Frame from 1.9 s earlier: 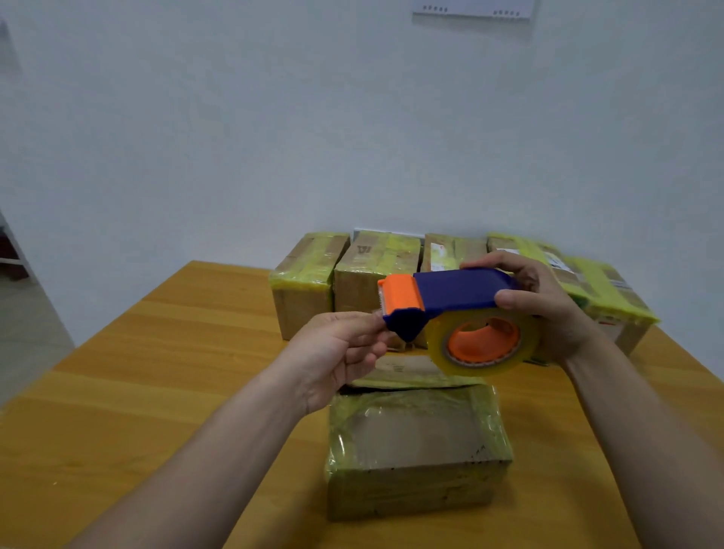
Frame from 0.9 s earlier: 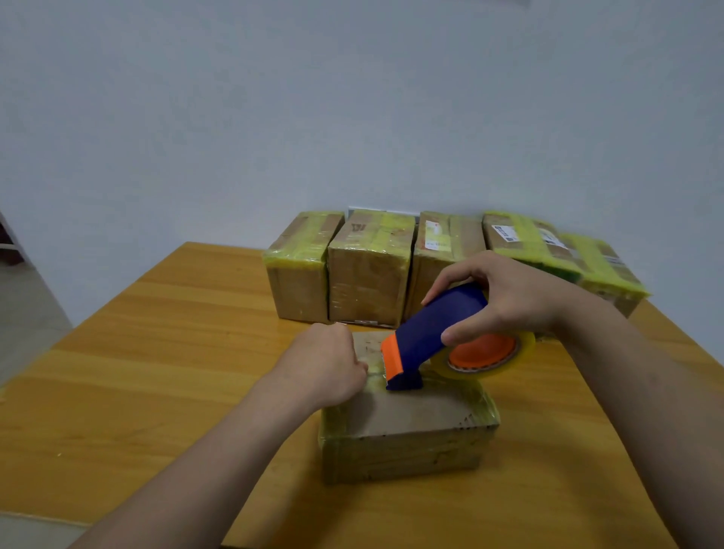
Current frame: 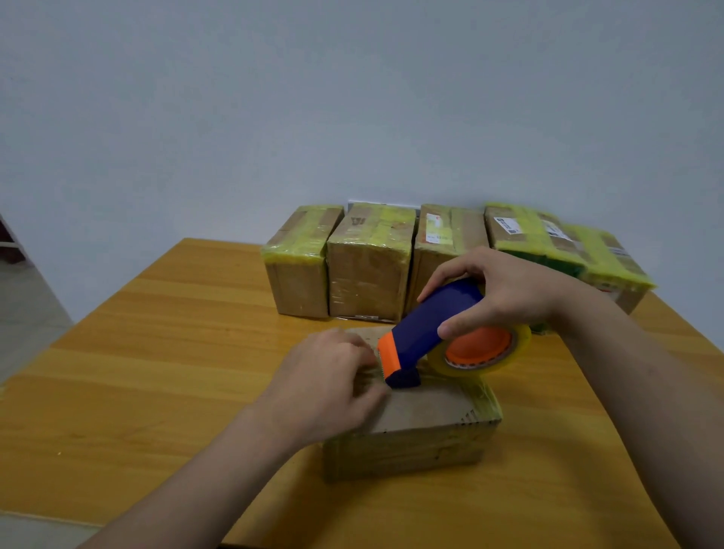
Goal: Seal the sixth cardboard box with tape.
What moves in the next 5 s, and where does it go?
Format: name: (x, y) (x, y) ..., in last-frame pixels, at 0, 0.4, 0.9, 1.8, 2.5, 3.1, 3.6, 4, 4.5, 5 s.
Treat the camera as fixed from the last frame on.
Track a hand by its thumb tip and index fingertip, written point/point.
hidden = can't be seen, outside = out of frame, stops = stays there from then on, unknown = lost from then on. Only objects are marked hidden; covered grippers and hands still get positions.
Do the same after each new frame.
blue and orange tape dispenser with tape roll: (455, 328) (468, 325) (467, 333) (466, 332) (532, 343) (563, 357) (551, 354) (541, 359) (537, 329) (424, 300)
small brown cardboard box with yellow tape: (407, 409) (400, 400) (392, 402) (390, 401) (383, 399) (381, 398) (381, 399) (385, 400) (377, 395) (380, 403)
left hand: (404, 384)/(388, 348) (396, 436)/(374, 339) (384, 434)/(369, 339) (403, 438)/(382, 333) (455, 442)/(412, 326) (474, 443)/(433, 336) (475, 445)/(435, 335) (481, 444)/(471, 356) (481, 452)/(469, 345) (415, 441)/(380, 334)
right hand: (440, 332)/(419, 299) (455, 321)/(436, 296) (458, 339)/(435, 303) (456, 330)/(423, 309) (518, 332)/(484, 316) (557, 334)/(518, 324) (524, 339)/(498, 329) (506, 344)/(498, 336) (508, 298)/(515, 289) (436, 274)/(447, 259)

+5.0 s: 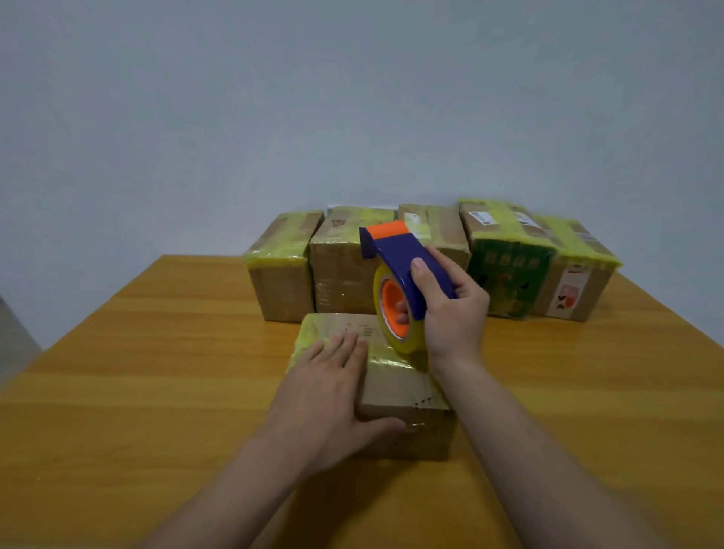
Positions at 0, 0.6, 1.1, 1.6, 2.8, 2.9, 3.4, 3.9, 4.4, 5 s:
blue and orange tape dispenser with tape roll: (407, 285) (412, 287) (420, 287) (438, 279) (474, 322) (478, 323) (483, 335) (462, 342) (458, 351) (447, 356)
small brown cardboard box with yellow tape: (373, 387) (370, 385) (371, 387) (373, 389) (386, 381) (388, 381) (381, 382) stops
left hand: (410, 422)/(368, 325) (383, 426)/(335, 326) (371, 425)/(341, 336) (428, 415)/(361, 348) (408, 399)/(401, 383) (408, 396)/(412, 370) (376, 298)/(386, 308) (365, 322)/(395, 323) (362, 317)/(380, 348) (355, 312)/(367, 338)
right hand: (417, 259)/(427, 244) (434, 267)/(441, 253) (445, 269)/(451, 257) (469, 268)/(473, 260) (493, 300)/(485, 271) (499, 304)/(488, 272) (501, 321)/(472, 282) (497, 323)/(457, 279) (487, 331)/(444, 289) (473, 337)/(431, 300)

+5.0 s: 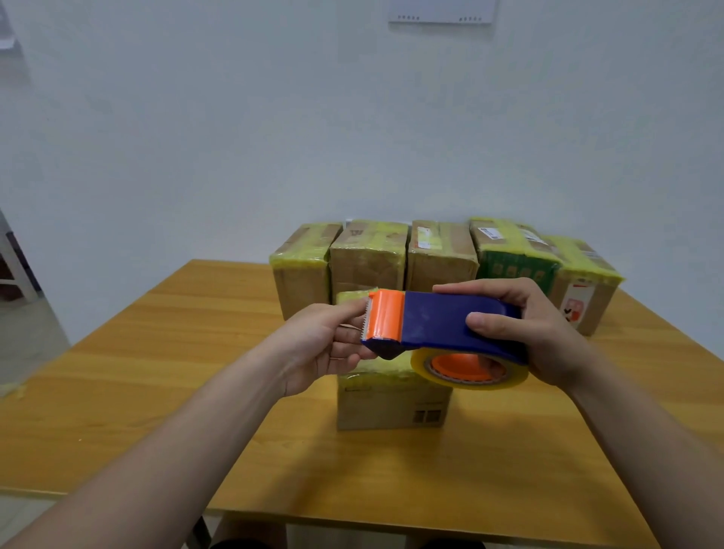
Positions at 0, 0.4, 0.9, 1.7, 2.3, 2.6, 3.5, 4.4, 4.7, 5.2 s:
blue and orange tape dispenser with tape roll: (451, 334) (453, 335) (450, 339) (463, 342) (490, 354) (500, 347) (474, 347) (521, 357) (522, 360) (552, 368)
left hand: (371, 299)/(380, 326) (375, 341)/(382, 336) (371, 349)/(380, 351) (380, 328)/(384, 334) (363, 328)/(360, 334) (366, 348)/(353, 363) (338, 349)/(318, 370) (368, 344)/(372, 316) (404, 335)/(401, 315) (412, 345)/(412, 316)
right hand: (474, 315)/(439, 287) (475, 316)/(440, 288) (473, 322)/(436, 292) (491, 330)/(454, 293) (513, 331)/(469, 311) (500, 325)/(465, 306) (456, 331)/(433, 320) (511, 336)/(484, 327) (510, 346)/(482, 327) (549, 344)/(518, 334)

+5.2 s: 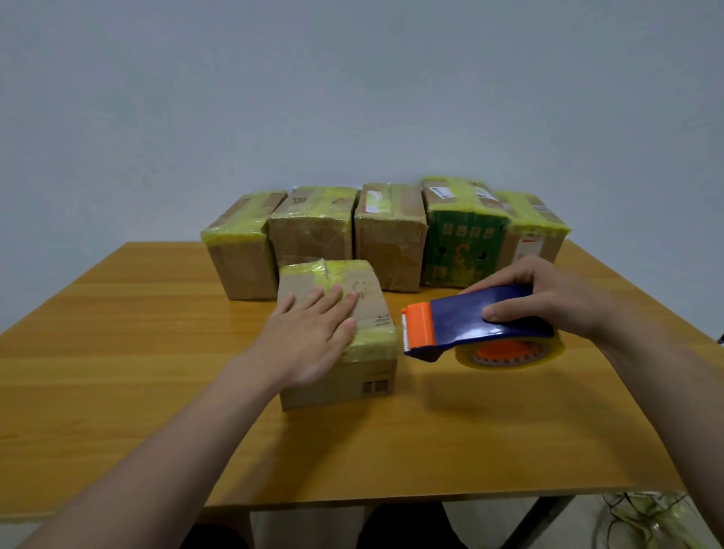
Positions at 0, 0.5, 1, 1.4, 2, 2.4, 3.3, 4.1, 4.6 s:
blue and orange tape dispenser with tape roll: (489, 326) (475, 309) (484, 343) (451, 275) (369, 229) (343, 252) (344, 255) (349, 253) (372, 241)
left hand: (353, 315)/(356, 284) (354, 316)/(357, 285) (356, 314)/(364, 286) (392, 385)/(406, 318) (346, 357)/(361, 323) (302, 346)/(317, 325) (303, 356)/(304, 335) (346, 359)/(343, 347) (366, 364)/(360, 348)
right hand: (484, 302)/(457, 294) (442, 307)/(428, 288) (441, 335)/(441, 316) (434, 250)/(438, 243) (383, 200)/(382, 192) (363, 231)/(358, 227) (360, 234)/(351, 249) (370, 235)/(359, 247) (396, 229)/(382, 236)

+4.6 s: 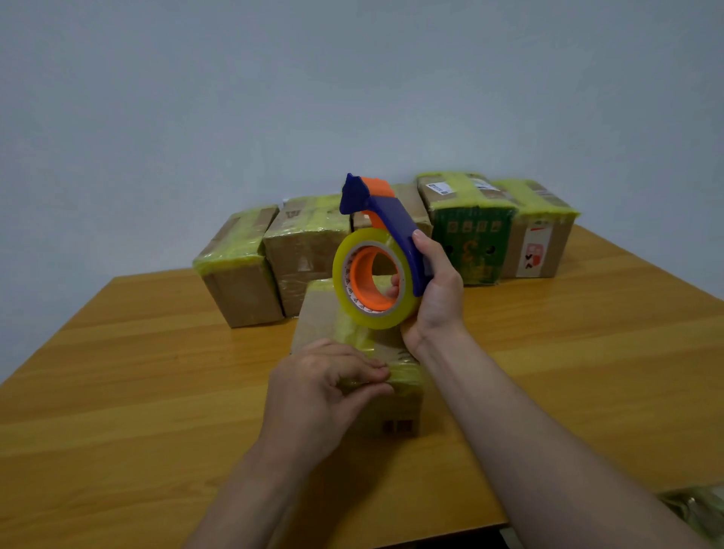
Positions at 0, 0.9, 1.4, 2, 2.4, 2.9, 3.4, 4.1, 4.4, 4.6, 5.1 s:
blue and orange tape dispenser with tape roll: (381, 254) (442, 238) (419, 252) (397, 282) (400, 304) (381, 322) (408, 320) (453, 340) (449, 341) (444, 335) (435, 339)
small brown cardboard box with yellow tape: (356, 361) (351, 380) (293, 367) (358, 365) stops
left hand: (394, 390)/(384, 373) (300, 420)/(325, 392) (417, 355)/(362, 295) (311, 408)/(376, 353) (275, 288)/(295, 294) (263, 325)/(321, 301) (287, 314)/(325, 298) (299, 358)/(279, 334) (308, 368)/(283, 345) (312, 369)/(287, 348) (318, 373)/(287, 340)
right hand: (406, 237)/(392, 247) (480, 216)/(466, 226) (454, 227)/(445, 243) (416, 244)/(440, 270) (413, 271)/(433, 278) (410, 286)/(422, 285) (432, 279)/(436, 281) (450, 298)/(461, 303) (429, 318)/(437, 298) (408, 316)/(427, 298) (385, 321)/(423, 310)

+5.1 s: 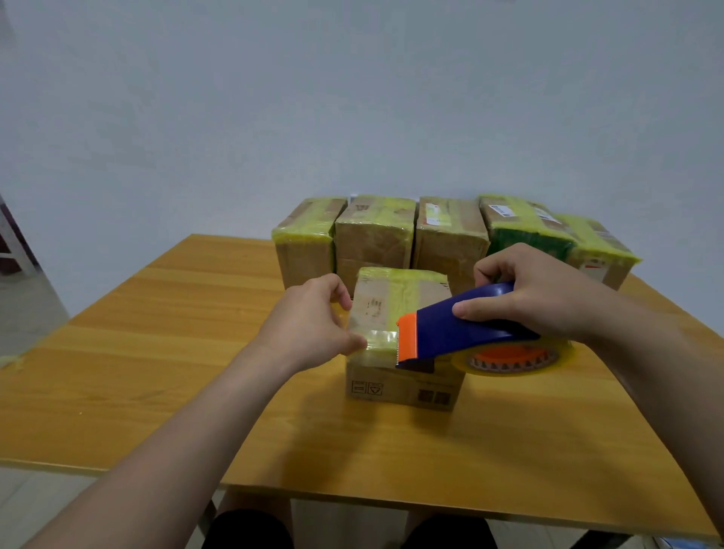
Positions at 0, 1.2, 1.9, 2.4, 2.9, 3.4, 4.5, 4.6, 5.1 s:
blue and orange tape dispenser with tape roll: (488, 331) (517, 337) (531, 352) (573, 360) (569, 360) (570, 357) (565, 361) (568, 361) (626, 366)
left hand: (370, 343)/(350, 309) (381, 319)/(396, 307) (418, 318)/(409, 305) (411, 323)/(411, 298) (452, 330)/(441, 296) (452, 331)/(441, 297) (452, 331)/(440, 297) (453, 331)/(441, 297) (463, 333)/(438, 307)
right hand: (447, 305)/(480, 305) (495, 304)/(517, 309) (511, 325)/(509, 327) (540, 334)/(548, 337) (548, 340)/(545, 342) (533, 334)/(547, 337) (512, 342)/(545, 334) (509, 343)/(544, 334) (575, 343)/(622, 353)

